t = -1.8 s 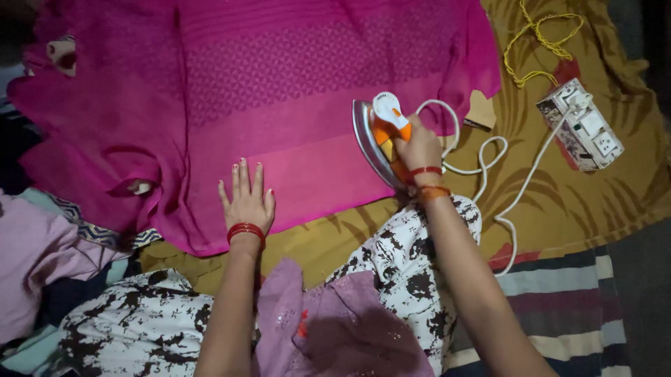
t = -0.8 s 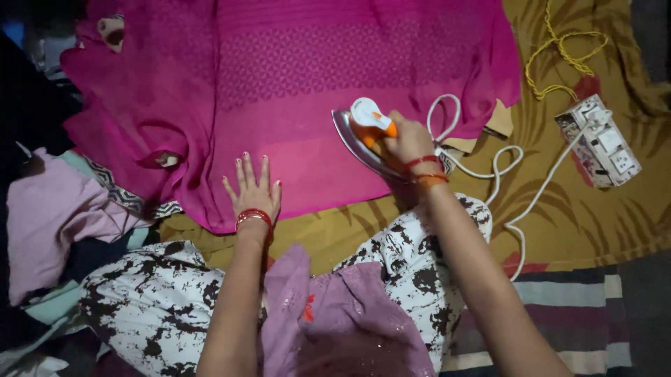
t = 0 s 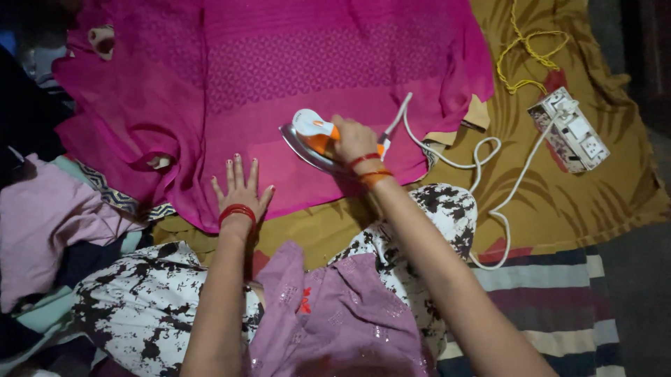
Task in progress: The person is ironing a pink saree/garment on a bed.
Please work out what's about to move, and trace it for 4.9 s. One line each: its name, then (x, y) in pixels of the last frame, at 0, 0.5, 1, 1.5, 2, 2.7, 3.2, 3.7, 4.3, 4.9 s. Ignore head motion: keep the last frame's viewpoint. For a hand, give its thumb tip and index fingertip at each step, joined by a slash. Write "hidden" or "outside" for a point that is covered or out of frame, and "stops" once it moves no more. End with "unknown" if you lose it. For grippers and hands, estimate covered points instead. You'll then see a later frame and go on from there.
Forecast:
orange and white iron: (319, 142) (302, 165) (293, 154) (279, 146) (286, 174) (281, 182) (269, 146) (300, 164) (337, 148) (361, 122)
left hand: (273, 188)/(254, 158) (263, 183)/(250, 158) (264, 183)/(249, 157) (257, 182)/(242, 157) (255, 181)/(234, 158) (231, 170)/(219, 159) (238, 168)/(227, 154) (271, 179)/(257, 154) (274, 183)/(261, 155) (279, 188)/(268, 158)
right hand: (338, 134)/(336, 124) (324, 160)/(320, 148) (316, 147)/(311, 138) (301, 139)/(299, 129) (307, 174)/(306, 158) (304, 181)/(298, 166) (291, 143)/(291, 132) (298, 159)/(316, 148) (335, 140)/(355, 140) (362, 113)/(376, 103)

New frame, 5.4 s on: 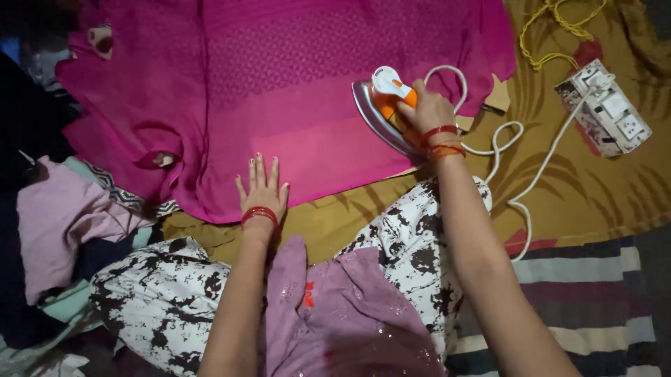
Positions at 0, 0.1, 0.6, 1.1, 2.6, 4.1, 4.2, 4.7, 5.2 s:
orange and white iron: (390, 112) (392, 109) (390, 108) (393, 108) (407, 106) (565, 175) (564, 172) (585, 172) (636, 167)
pink patterned garment: (296, 82) (296, 82) (296, 82) (307, 82) (301, 86) (315, 73) (315, 73) (332, 72) (332, 72)
white iron power cord: (497, 150) (499, 152) (514, 138) (521, 137) (533, 148) (491, 143) (492, 142) (526, 129) (562, 192)
left hand: (286, 183)/(274, 156) (288, 183)/(275, 156) (362, 182)/(357, 158) (343, 146)/(334, 148) (298, 172)/(292, 166) (375, 158)/(360, 146) (374, 159)/(361, 145) (499, 165)/(495, 122) (527, 227)/(539, 215)
right hand: (398, 103)/(415, 90) (400, 102)/(415, 89) (399, 112)/(412, 95) (400, 111)/(411, 94) (436, 109)/(438, 95) (552, 186)/(563, 189) (550, 186)/(565, 187) (573, 190)/(577, 189) (611, 187)/(616, 180)

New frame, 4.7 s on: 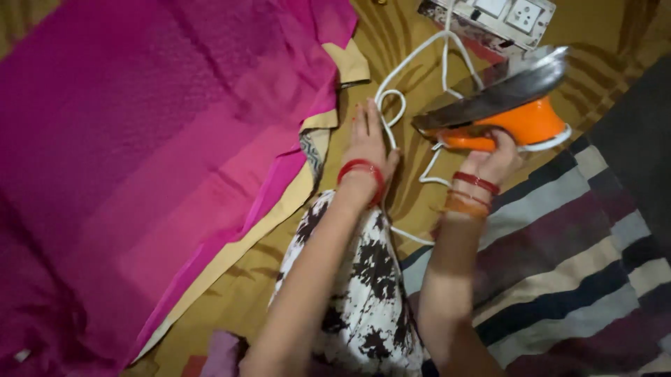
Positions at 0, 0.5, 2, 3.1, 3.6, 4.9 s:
orange and white iron: (501, 105) (554, 81) (423, 125) stops
pink patterned garment: (147, 147) (147, 147) (107, 176) (117, 174) (118, 187) (115, 188)
white iron power cord: (388, 120) (476, 159) (464, 205) stops
left hand: (397, 151)/(367, 101) (465, 200)/(475, 173) (158, 205)/(152, 203) (189, 219)/(189, 223) (193, 259)/(173, 247) (145, 291)/(137, 284)
right hand: (498, 130)/(503, 125) (535, 118)/(537, 107) (264, 257)/(251, 242) (242, 217)/(235, 205) (275, 241)/(269, 233) (214, 198)/(192, 181)

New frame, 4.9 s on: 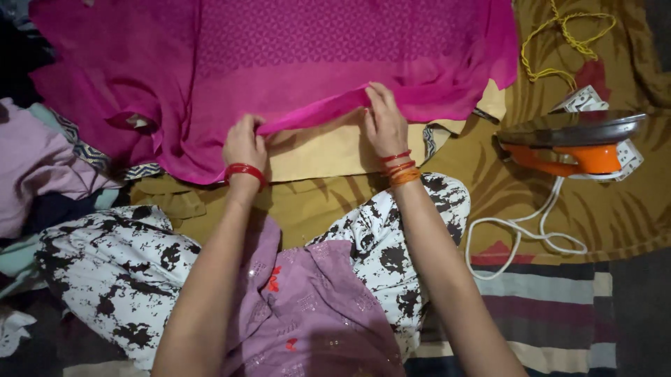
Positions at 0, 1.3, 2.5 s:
pink patterned garment: (285, 63) (282, 64) (305, 69)
left hand: (257, 134)/(258, 125) (243, 175)/(243, 163) (334, 126)/(341, 131)
right hand: (366, 110)/(367, 89) (381, 161)/(379, 152) (364, 149)/(363, 137)

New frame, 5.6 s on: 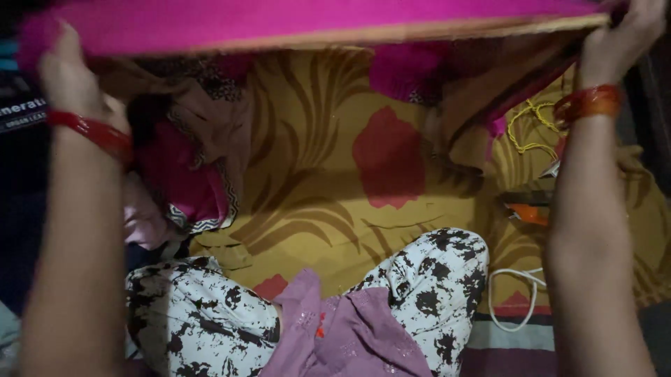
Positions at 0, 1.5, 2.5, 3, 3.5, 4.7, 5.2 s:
pink patterned garment: (315, 23) (313, 110) (316, 104) (313, 110) (304, 116) (315, 125) (315, 125)
left hand: (63, 30)/(80, 26) (218, 202)/(210, 200) (200, 192)/(199, 191) (208, 211)/(197, 215) (222, 184)/(204, 196) (251, 131)/(234, 107) (254, 133)/(239, 109)

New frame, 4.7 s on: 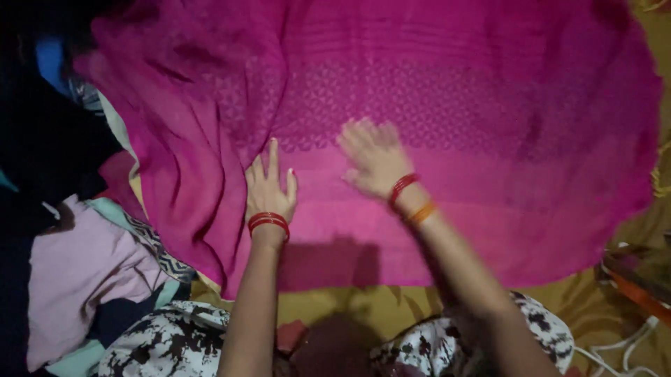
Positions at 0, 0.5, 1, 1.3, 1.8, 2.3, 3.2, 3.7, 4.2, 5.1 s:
pink patterned garment: (367, 136) (367, 136) (367, 136) (367, 136) (367, 136) (367, 136) (377, 147) (380, 113) stops
left hand: (291, 172)/(270, 139) (295, 175)/(276, 140) (295, 171)/(276, 135) (307, 160)/(290, 126) (320, 16)/outside (391, 58)/(387, 16) (292, 48)/(284, 30) (312, 52)/(308, 35) (373, 60)/(362, 31) (341, 43)/(321, 13)
right hand: (349, 176)/(344, 136) (345, 127)/(348, 84) (421, 31)/outside (421, 34)/(452, 3) (433, 14)/outside (397, 41)/(402, 9) (465, 61)/(475, 44) (457, 52)/(460, 31) (412, 55)/(423, 21) (456, 39)/(493, 9)

